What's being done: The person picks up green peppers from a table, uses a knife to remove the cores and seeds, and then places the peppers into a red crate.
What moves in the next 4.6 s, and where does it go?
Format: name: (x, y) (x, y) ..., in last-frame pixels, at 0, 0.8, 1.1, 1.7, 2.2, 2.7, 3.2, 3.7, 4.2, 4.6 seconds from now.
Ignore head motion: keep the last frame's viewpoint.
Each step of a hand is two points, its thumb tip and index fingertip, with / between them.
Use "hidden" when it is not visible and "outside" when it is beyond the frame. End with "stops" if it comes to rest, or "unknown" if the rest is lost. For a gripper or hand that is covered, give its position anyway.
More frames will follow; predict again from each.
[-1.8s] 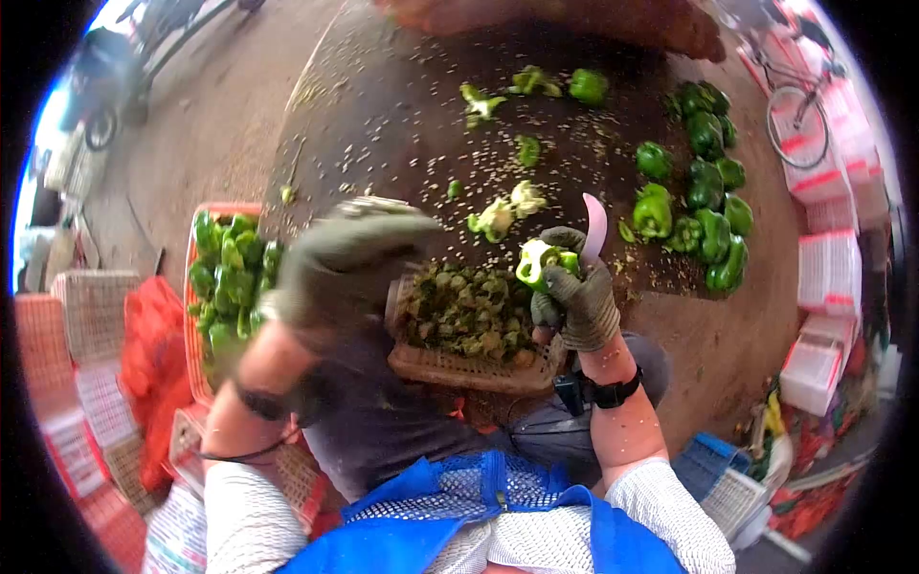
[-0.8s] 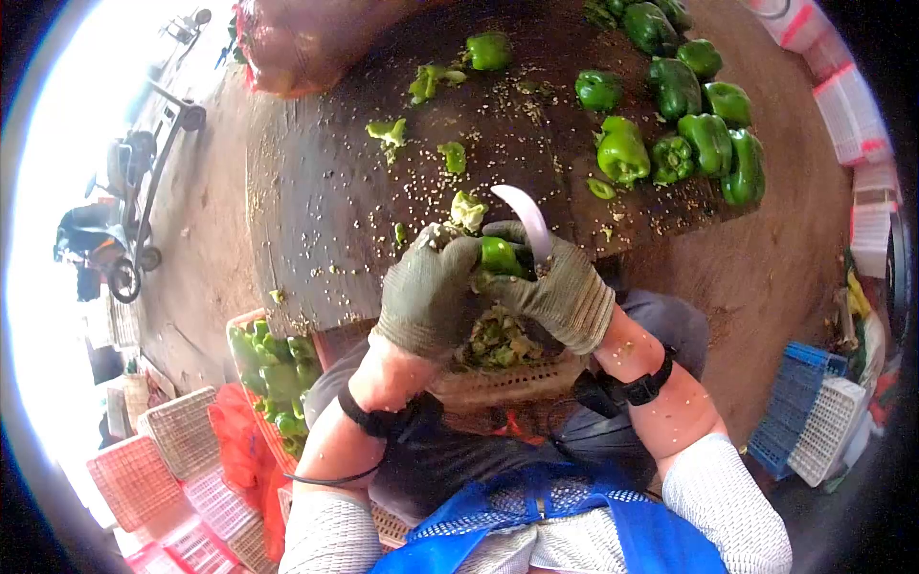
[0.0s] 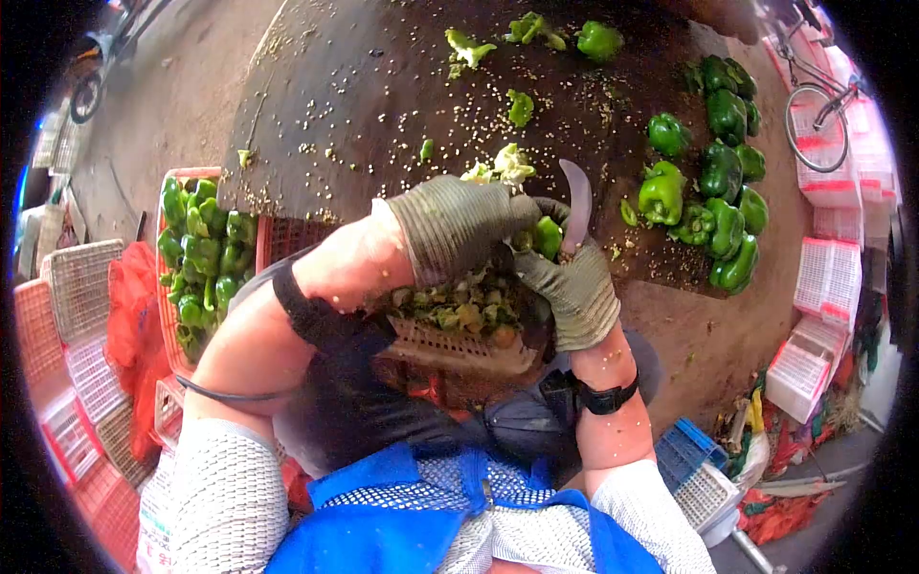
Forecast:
curved knife: (577, 218) (564, 214) (608, 219) (648, 273) (336, 421) (444, 368) (680, 357) (743, 299) (748, 298) (737, 293)
cut green pepper: (543, 238) (525, 229) (561, 231) (580, 286) (171, 382) hidden hidden hidden hidden hidden
light green pepper: (661, 194) (661, 194) (661, 194) (661, 194) (661, 194) (661, 194) (661, 194) (661, 194) (669, 241) (560, 183)
left hand: (517, 240)/(540, 223) (536, 258)/(527, 247) (501, 148)/(499, 224) (529, 339)/(541, 207) (184, 379)/(155, 352) (212, 287)/(191, 278) (456, 467)/(465, 427) (697, 177)/(656, 173) (667, 250)/(653, 233) (584, 155)/(572, 154)
right hand: (509, 258)/(523, 206) (507, 255)/(513, 207) (543, 251)/(559, 197) (607, 304)/(585, 237) (293, 437)/(308, 357) (366, 386)/(389, 328) (629, 404)/(604, 364) (718, 317)/(712, 300) (720, 305)/(716, 288) (703, 300)/(690, 279)

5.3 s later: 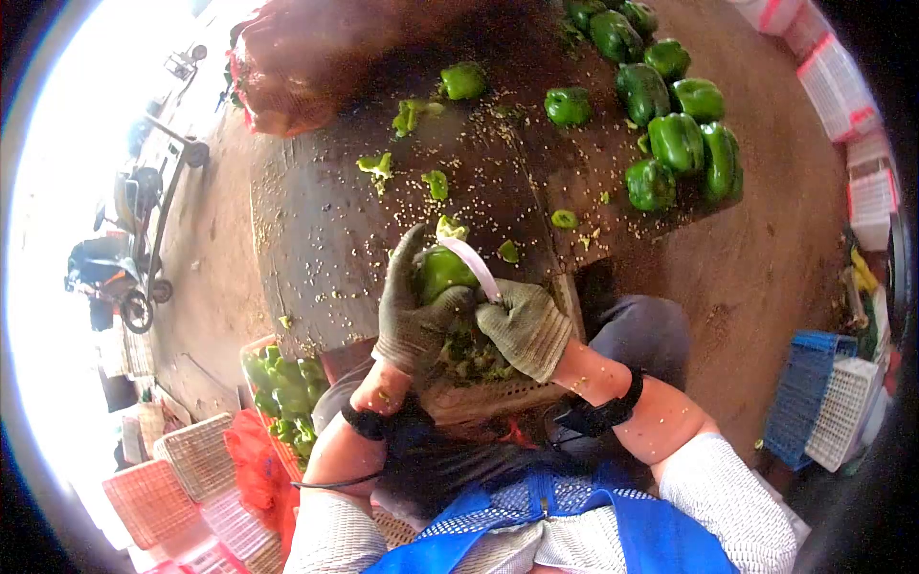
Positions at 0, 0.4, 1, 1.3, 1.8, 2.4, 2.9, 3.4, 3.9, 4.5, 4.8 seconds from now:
curved knife: (481, 273) (474, 267) (442, 284) (449, 301) (478, 259) (495, 238) (497, 242) (498, 245) (459, 287) (487, 288) (497, 257)
light green pepper: (444, 274) (444, 265) (423, 239) (370, 239) (446, 294) (466, 287) (488, 277) (479, 290) (431, 340) (490, 324) (446, 280)
left hand: (466, 290)/(422, 233) (466, 277)/(425, 237) (400, 228)/(388, 214) (333, 220)/(361, 216) (480, 322)/(443, 237) (410, 236)/(430, 228) (262, 264)/(272, 244) (276, 457)/(275, 458) (349, 408)/(331, 378) (506, 375)/(508, 325) (465, 295)/(463, 266)
right hand: (484, 308)/(473, 305) (478, 305)/(464, 298) (435, 316)/(432, 303) (454, 333)/(450, 325) (440, 329)/(450, 251) (468, 296)/(470, 251) (514, 259)/(510, 233) (512, 277)/(497, 285) (447, 338)/(429, 300) (480, 340)/(471, 301) (452, 316)/(465, 241)

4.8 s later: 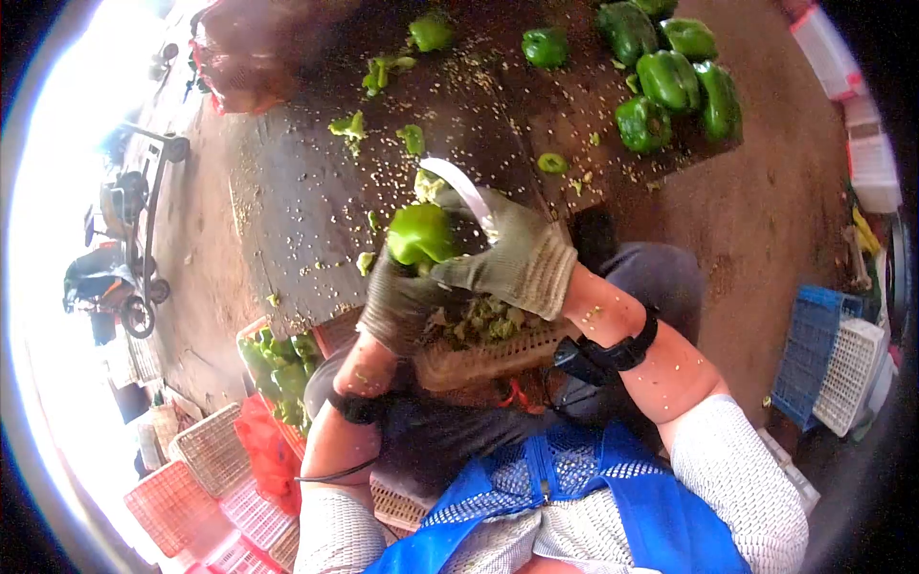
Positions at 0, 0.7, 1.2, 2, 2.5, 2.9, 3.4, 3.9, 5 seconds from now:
curved knife: (474, 204) (470, 258) (481, 191) (528, 163) (513, 191) (318, 388) (330, 389) (323, 360) (557, 211)
light green pepper: (422, 235) (471, 296) (472, 227) (492, 227) (480, 254) (347, 412) (279, 467) hidden hidden
left hand: (446, 250)/(444, 221) (486, 351)/(504, 301) (497, 290)/(481, 263) (416, 220)/(440, 221) (347, 235)/(356, 203) (328, 400)/(331, 370) (272, 466)/(273, 465) (297, 402)/(280, 410) (444, 55)/(433, 21)
right hand: (428, 273)/(437, 189) (455, 324)/(443, 282) (451, 248)/(462, 239) (487, 210)/(488, 193) (480, 242)/(478, 218) (316, 441)/(306, 328) (338, 421)/(337, 379) (320, 396)/(310, 344) (536, 245)/(527, 221)

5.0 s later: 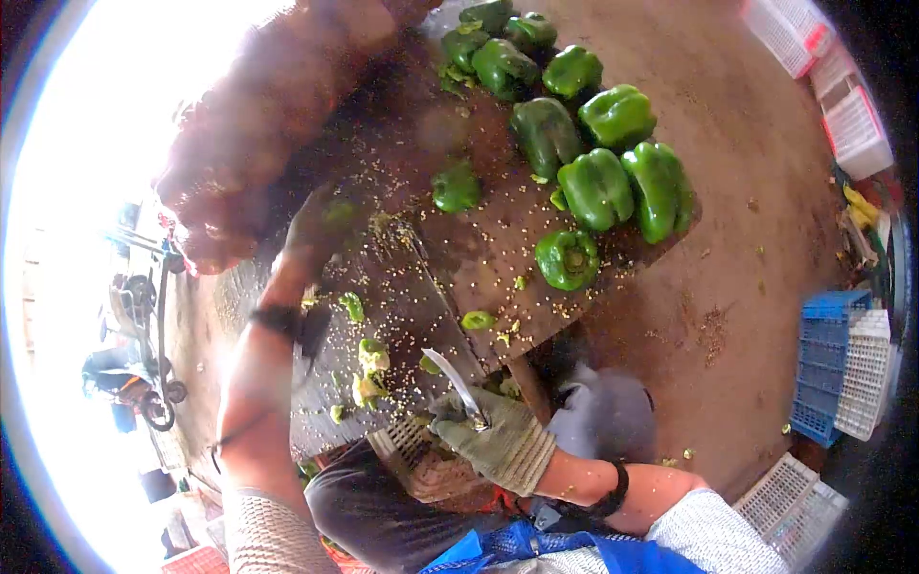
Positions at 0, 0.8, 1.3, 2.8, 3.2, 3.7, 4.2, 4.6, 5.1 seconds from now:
curved knife: (464, 393) (386, 450) (357, 407) hidden (328, 406) (356, 382) (334, 402) (340, 416) (323, 409)
small green pepper: (337, 215) (322, 484) (271, 424) (337, 439) (315, 427) (334, 416) (332, 421) (337, 441) (328, 470)
left hand: (358, 224)/(343, 184) (370, 496)/(296, 437) (245, 407)/(260, 406) (376, 465)/(340, 393) (338, 435)/(337, 383) (301, 386)/(354, 374) (301, 396)/(335, 380) (323, 397)/(339, 396) (257, 398)/(285, 387)
right hand: (442, 431)/(435, 407) (381, 470)/(366, 458) (372, 433)/(365, 424) (327, 484)/(312, 392) (326, 451)/(301, 381) (350, 421)/(337, 383) (344, 429)/(313, 389) (348, 444)/(319, 408) (348, 456)/(339, 413)

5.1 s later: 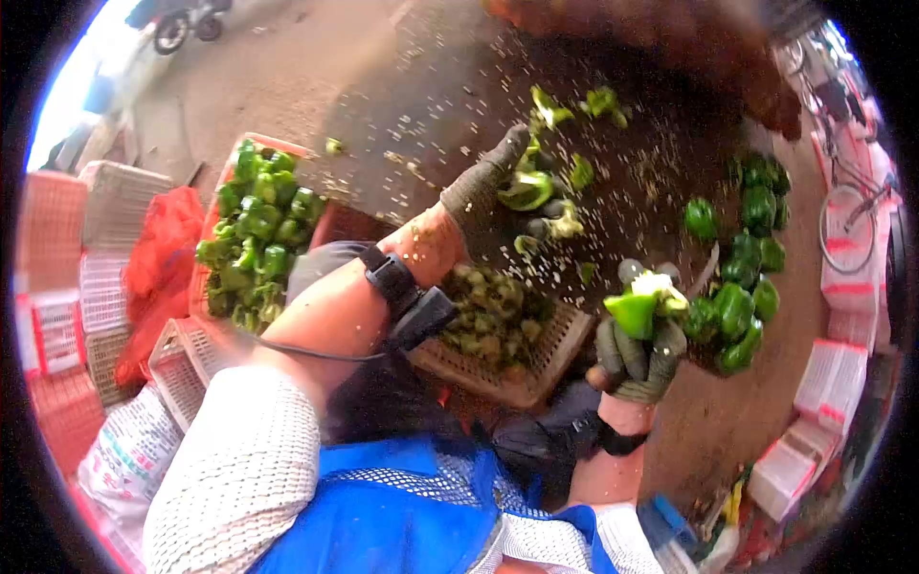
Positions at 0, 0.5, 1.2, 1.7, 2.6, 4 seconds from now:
curved knife: (707, 276) (665, 314) (586, 374) (596, 351) (643, 265) (610, 284)
small green pepper: (642, 306) (566, 353) (512, 387) (560, 360) (608, 255) (571, 305)
left hand: (518, 133)/(547, 163) (177, 259)/(176, 249) (276, 321)/(272, 282) (513, 393)/(563, 349) (604, 264)/(599, 255) (558, 367)/(553, 354)
right hand: (669, 314)/(644, 265) (573, 356)/(573, 325) (513, 403)/(541, 343) (531, 376)/(593, 299) (608, 290)/(623, 216) (552, 321)/(568, 274)

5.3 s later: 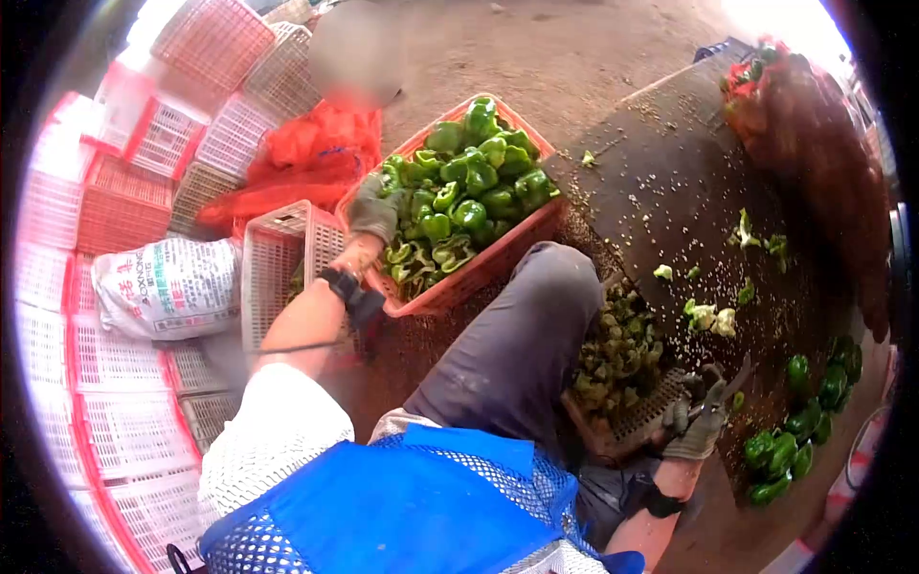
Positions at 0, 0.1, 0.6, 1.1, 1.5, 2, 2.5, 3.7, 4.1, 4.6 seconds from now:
curved knife: (735, 382) (732, 375) (742, 392) (770, 484) (768, 488) (751, 419) (738, 369) (768, 368) (766, 372) (771, 394)
round green pepper: (760, 449) (760, 449) (760, 449) (760, 449) (762, 448) (761, 332) (755, 332) (757, 363) (762, 365) (743, 375)
left hand: (404, 190)/(399, 176) (395, 173)/(392, 162) (426, 164)/(424, 156) (745, 416)/(762, 427) (749, 452)/(774, 442) (773, 329)/(770, 301) (731, 369)/(780, 304) (786, 345)/(761, 342) (776, 349)/(772, 332) (752, 325)/(747, 349)
right hand: (729, 381)/(709, 368) (717, 385)/(700, 375) (709, 385)/(715, 372) (768, 475)/(766, 462) (768, 474)/(766, 464) (732, 411)/(746, 399) (711, 368)/(715, 358) (731, 366)/(775, 343) (742, 370)/(776, 344) (744, 389)/(766, 362)

